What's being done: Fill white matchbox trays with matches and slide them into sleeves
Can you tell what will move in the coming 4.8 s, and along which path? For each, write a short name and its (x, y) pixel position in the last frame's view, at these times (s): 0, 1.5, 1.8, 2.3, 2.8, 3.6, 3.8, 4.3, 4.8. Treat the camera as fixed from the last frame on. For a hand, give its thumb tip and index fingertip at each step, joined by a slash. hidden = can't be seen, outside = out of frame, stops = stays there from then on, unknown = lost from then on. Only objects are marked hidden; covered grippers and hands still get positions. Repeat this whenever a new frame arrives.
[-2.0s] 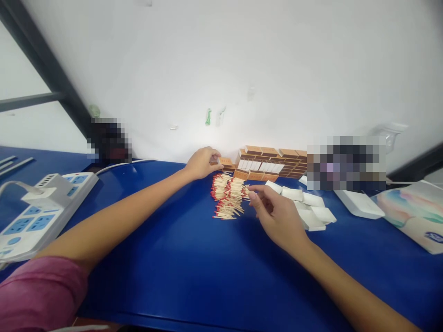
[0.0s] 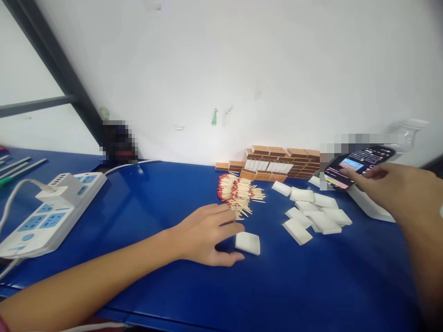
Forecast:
white matchbox tray: (248, 243) (230, 247) (229, 247) (238, 240) (239, 239) (240, 236) (240, 236) (240, 230) (241, 234)
small bunch of red-tipped matches: (258, 195) (258, 195) (258, 195) (258, 195) (257, 195) (259, 203) (259, 204) (259, 205) (238, 233)
left hand: (244, 257)/(241, 233) (240, 259)/(227, 244) (242, 264)/(229, 242) (241, 256)/(244, 231) (236, 250)/(227, 230) (238, 248)/(228, 229) (238, 248)/(227, 230) (238, 241)/(230, 223) (239, 247)/(229, 228)
right hand: (340, 173)/(363, 178) (356, 176)/(374, 184) (374, 171)/(385, 181) (266, 197)/(266, 195) (259, 200)/(262, 201) (258, 204)/(269, 209) (259, 206)/(269, 211) (264, 207)/(270, 211) (244, 232)/(249, 237)

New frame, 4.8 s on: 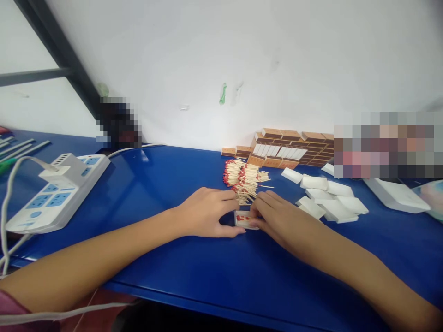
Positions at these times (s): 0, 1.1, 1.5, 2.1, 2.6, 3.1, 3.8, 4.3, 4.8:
small bunch of red-tipped matches: (244, 218) (246, 222) stops
small bunch of red-tipped matches: hidden hidden hidden hidden (262, 177) (263, 177) (265, 187) stops
right hand: (250, 218)/(255, 223) (257, 219)/(260, 223) (253, 218)/(256, 226) (249, 224)/(253, 229) (276, 185)/(279, 187) (265, 186)/(261, 179) (264, 187)/(271, 187) (265, 190)/(272, 191) (268, 190)/(275, 194)

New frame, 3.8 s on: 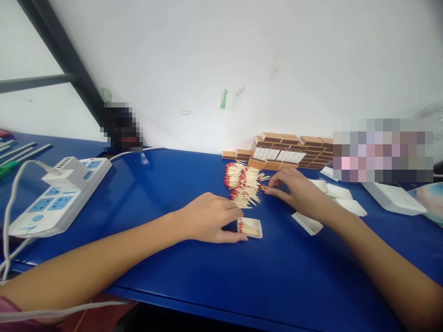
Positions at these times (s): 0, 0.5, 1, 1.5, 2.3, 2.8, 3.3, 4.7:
white matchbox tray: (250, 228) (249, 227) (249, 226) (249, 224) (246, 214) (246, 216) (245, 217) (247, 222)
small bunch of red-tipped matches: (249, 228) (249, 227) (249, 226) (248, 224) (245, 216) hidden hidden hidden
small bunch of red-tipped matches: (266, 189) (267, 190) (267, 192) (267, 192) (256, 207) (247, 214) (247, 219) (247, 222)
left hand: (247, 239)/(238, 219) (247, 239)/(238, 219) (247, 237)/(238, 218) (247, 236)/(237, 217) (245, 225)/(232, 211) (245, 228)/(234, 212) (245, 229)/(233, 213) (247, 234)/(233, 218)
right hand: (265, 189)/(272, 189) (266, 192)/(273, 192) (269, 191)/(275, 196) (270, 191)/(276, 196) (263, 207)/(264, 211) (250, 218)/(251, 216) (261, 219)/(265, 225) (255, 224)/(259, 229)

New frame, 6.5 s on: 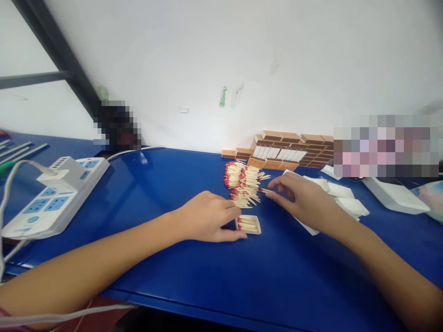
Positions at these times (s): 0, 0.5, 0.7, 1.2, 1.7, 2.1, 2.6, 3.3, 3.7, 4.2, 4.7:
white matchbox tray: (248, 225) (248, 224) (248, 225) (247, 217) (247, 219) (247, 218) (247, 221) (249, 226) (247, 226) (245, 216) (244, 215)
few red-tipped matches: (267, 191) (268, 194) (268, 194) (248, 210) (247, 215) (247, 218) (246, 220) hidden hidden hidden hidden
few red-tipped matches: hidden hidden hidden hidden hidden hidden (264, 177) (264, 179) (266, 184) (266, 186) (246, 209)
left hand: (246, 237)/(234, 219) (247, 237)/(233, 219) (247, 236)/(234, 219) (247, 230)/(233, 214) (247, 230)/(232, 214) (247, 230)/(232, 214) (248, 232)/(234, 216) (247, 236)/(234, 221) (246, 236)/(232, 220) (244, 228)/(230, 213) (243, 225)/(226, 213)
right hand: (267, 193)/(270, 192) (268, 192)/(273, 197) (268, 192)/(274, 197) (255, 214)/(257, 219) (258, 214)/(259, 215) (256, 218)/(256, 223) (255, 218)/(256, 223) (267, 180)/(267, 181) (268, 183)/(273, 186) (269, 186)/(273, 190) (247, 209)/(250, 214)

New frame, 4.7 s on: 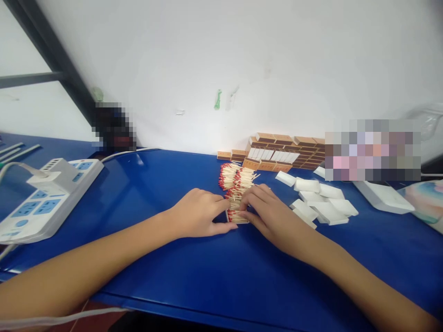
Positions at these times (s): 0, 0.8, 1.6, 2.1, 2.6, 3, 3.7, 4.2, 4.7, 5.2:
white matchbox tray: (238, 216) (238, 215) (242, 221) (241, 224) (242, 228) (232, 188) (234, 186) (235, 189) (232, 214) (242, 198)
brown matchbox sleeve: hidden hidden (320, 141) (320, 141) (329, 138) (278, 167) (253, 180) (253, 185) (237, 211) (245, 195)
few red-tipped matches: (239, 210) (238, 214) (242, 220) hidden hidden hidden hidden hidden hidden hidden
left hand: (236, 225)/(220, 214) (238, 227)/(222, 214) (240, 232)/(225, 217) (240, 237)/(226, 222) (239, 241)/(227, 224) (232, 198)/(219, 189) (233, 197)/(225, 183) (235, 201)/(229, 185) (238, 235)/(235, 196) (241, 214)/(239, 198)
right hand: (241, 210)/(244, 214) (240, 214)/(242, 217) (266, 184)/(266, 185) (310, 163)/(315, 167) (323, 140)/(329, 140) (289, 159)/(294, 174) (258, 178)/(261, 193) (258, 183)/(246, 183) (239, 215)/(221, 205) (246, 197)/(239, 198)

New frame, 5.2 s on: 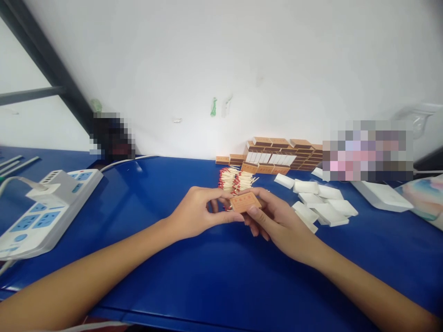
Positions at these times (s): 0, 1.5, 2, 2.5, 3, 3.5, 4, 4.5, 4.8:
white matchbox tray: (243, 203) (236, 198) (236, 196) (236, 197) (239, 203) (239, 199) hidden hidden hidden
brown matchbox sleeve: (245, 202) (243, 194) (246, 192) (246, 192) (249, 194) (241, 197) (238, 196) stops
left hand: (243, 219)/(240, 203) (240, 212)/(234, 189) (237, 202)/(234, 191) (235, 197)/(234, 190) (242, 214)/(242, 189) (241, 208)/(238, 189) stops
right hand: (247, 202)/(240, 203) (251, 194)/(248, 202) (254, 190)/(253, 199) (254, 190)/(253, 197) (255, 190)/(247, 182) (248, 198)/(234, 193) (245, 203)/(241, 191) stops

